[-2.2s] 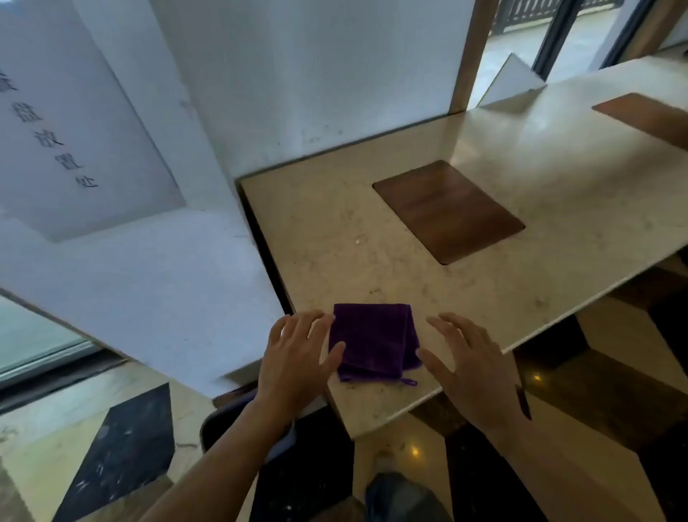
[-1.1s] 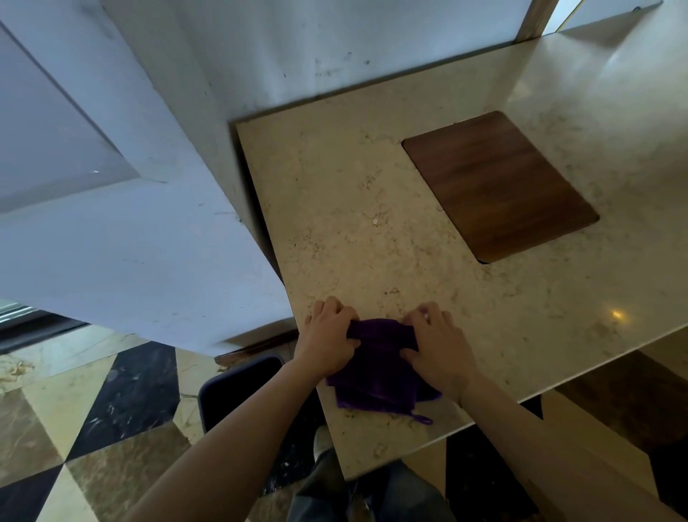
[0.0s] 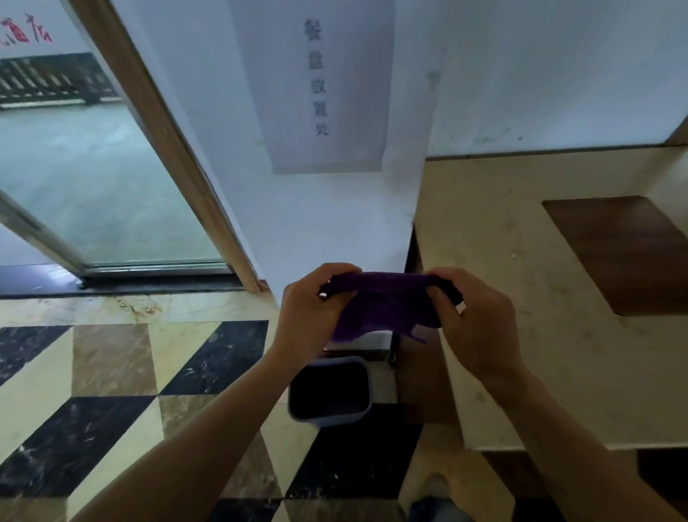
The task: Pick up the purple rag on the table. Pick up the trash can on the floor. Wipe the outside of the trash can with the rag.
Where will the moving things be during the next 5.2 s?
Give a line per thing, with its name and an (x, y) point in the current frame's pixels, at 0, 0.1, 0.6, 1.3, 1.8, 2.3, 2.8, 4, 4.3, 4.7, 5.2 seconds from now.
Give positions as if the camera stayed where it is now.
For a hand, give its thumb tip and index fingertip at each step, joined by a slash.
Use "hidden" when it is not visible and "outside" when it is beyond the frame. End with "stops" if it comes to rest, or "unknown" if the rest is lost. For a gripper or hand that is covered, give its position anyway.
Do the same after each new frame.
purple rag: (387, 303) (357, 312) (277, 356) (333, 419) (335, 453) (351, 464) (354, 435) (369, 440) (362, 478) (330, 464) (362, 434)
dark gray trash can: (330, 392) (330, 392) (330, 392) (330, 392) (330, 392) (330, 392) (328, 424) (327, 449) (324, 448) (329, 454) (326, 448)
left hand: (349, 293)/(361, 270) (313, 300)/(321, 276) (251, 336)/(255, 318) (325, 410)/(327, 401) (329, 457)/(326, 455) (315, 422)/(313, 408) (319, 414)/(313, 420) (304, 443)/(303, 450) (302, 441)/(306, 450) (308, 452)/(308, 457) (301, 447)/(301, 457)
right hand: (433, 290)/(429, 273) (397, 302)/(393, 287) (303, 348)/(312, 340) (342, 415)/(341, 398) (345, 457)/(338, 449) (359, 459)/(355, 451) (357, 440)/(356, 432) (359, 446)/(366, 431) (347, 485)/(357, 470) (314, 471)/(321, 451) (351, 434)/(358, 418)

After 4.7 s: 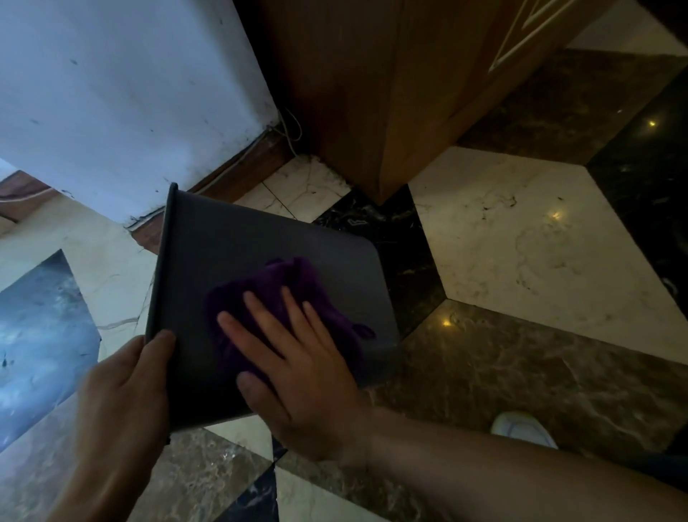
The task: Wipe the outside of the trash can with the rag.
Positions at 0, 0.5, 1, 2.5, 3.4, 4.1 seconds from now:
purple rag: (282, 317) (318, 231) (341, 280) (352, 240) (175, 217) (272, 207)
dark gray trash can: (269, 307) (263, 311) (270, 309) (265, 277) (312, 265) (260, 244)
left hand: (177, 327)/(202, 343) (173, 341)/(194, 363) (162, 337)/(168, 309) (199, 133)/(207, 174) (139, 214)/(181, 263) (108, 230)/(143, 283)
right hand: (244, 361)/(228, 305) (294, 245)/(287, 208) (321, 309)/(313, 269) (352, 260)/(356, 237) (179, 258)/(178, 210) (260, 232)/(261, 206)

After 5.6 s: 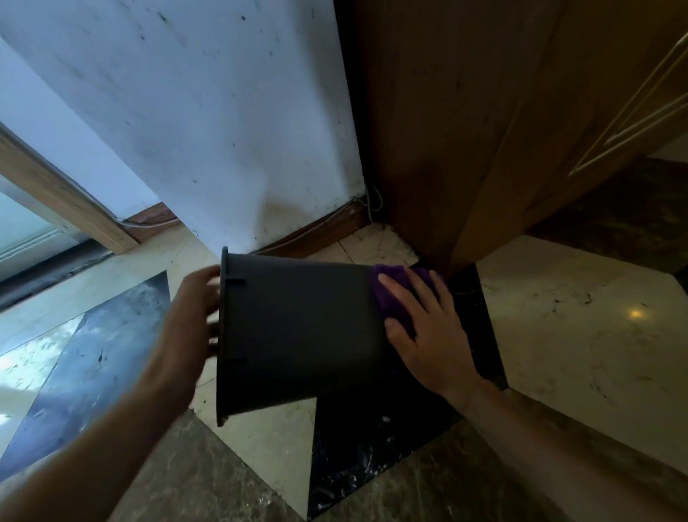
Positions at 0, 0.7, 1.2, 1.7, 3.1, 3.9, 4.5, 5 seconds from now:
purple rag: (400, 293) (451, 290) (431, 327) (318, 314) (390, 388) (406, 317) (424, 316) (474, 315)
dark gray trash can: (317, 332) (342, 336) (356, 357) (376, 365) (350, 373) (338, 381) (331, 355) (349, 335)
left hand: (217, 263)/(240, 266) (307, 276)/(313, 320) (319, 315)/(331, 286) (299, 330)/(326, 345) (270, 331)/(291, 301) (256, 358)/(273, 317) (291, 236)/(287, 254) (278, 290)/(295, 299)
right hand: (387, 317)/(386, 273) (454, 298)/(447, 273) (431, 335)/(426, 309) (307, 343)/(309, 288) (378, 413)/(374, 367) (380, 315)/(386, 280) (429, 320)/(428, 297) (476, 328)/(471, 304)

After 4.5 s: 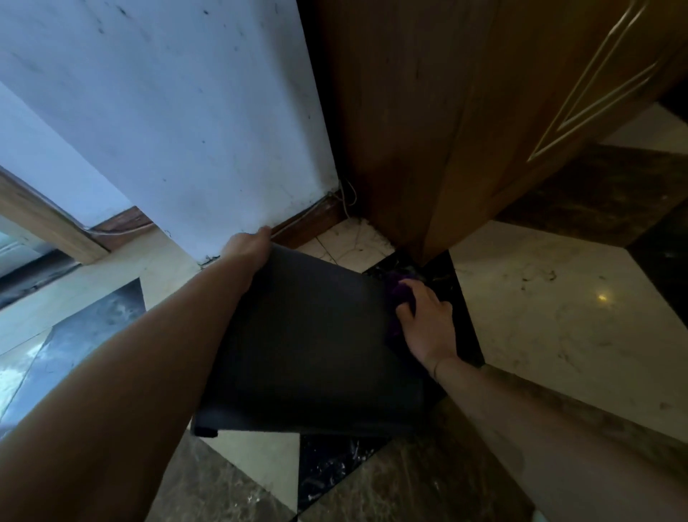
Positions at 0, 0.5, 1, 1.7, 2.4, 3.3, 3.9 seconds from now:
purple rag: (400, 299) (445, 292) (406, 274) (308, 283) (417, 283) (372, 290) (404, 303)
dark gray trash can: (312, 344) (325, 314) (314, 325) (324, 328) (310, 331) (299, 349) (300, 334)
left hand: (265, 227)/(262, 247) (251, 273)/(269, 282) (229, 261)/(255, 292) (220, 327)/(243, 329) (260, 248)/(280, 246) (207, 251)/(226, 276) (235, 224)/(234, 240)
right hand: (405, 303)/(403, 281) (448, 303)/(442, 281) (418, 283)/(408, 257) (295, 300)/(286, 255) (422, 285)/(415, 273) (372, 290)/(372, 266) (411, 305)/(409, 285)

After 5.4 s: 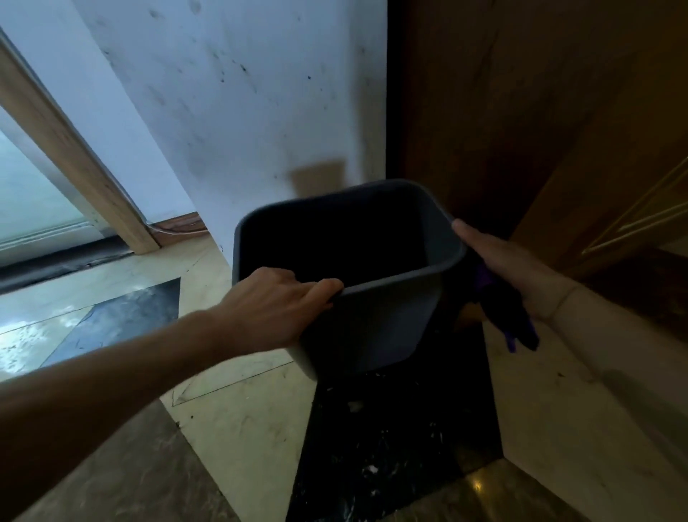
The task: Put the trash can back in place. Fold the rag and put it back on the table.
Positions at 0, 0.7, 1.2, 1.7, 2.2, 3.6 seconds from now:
purple rag: (500, 303) (447, 289) (445, 300) (421, 165) hidden hidden
dark gray trash can: (349, 278) (329, 295) (331, 296) (327, 247) stops
left hand: (331, 304)/(333, 288) (304, 307)/(311, 290) (309, 312)/(317, 291) (427, 181)/(390, 155) unknown
right hand: (448, 227)/(444, 242) (408, 247)/(411, 251) (419, 242)/(424, 249) (443, 130)/(465, 109) unknown

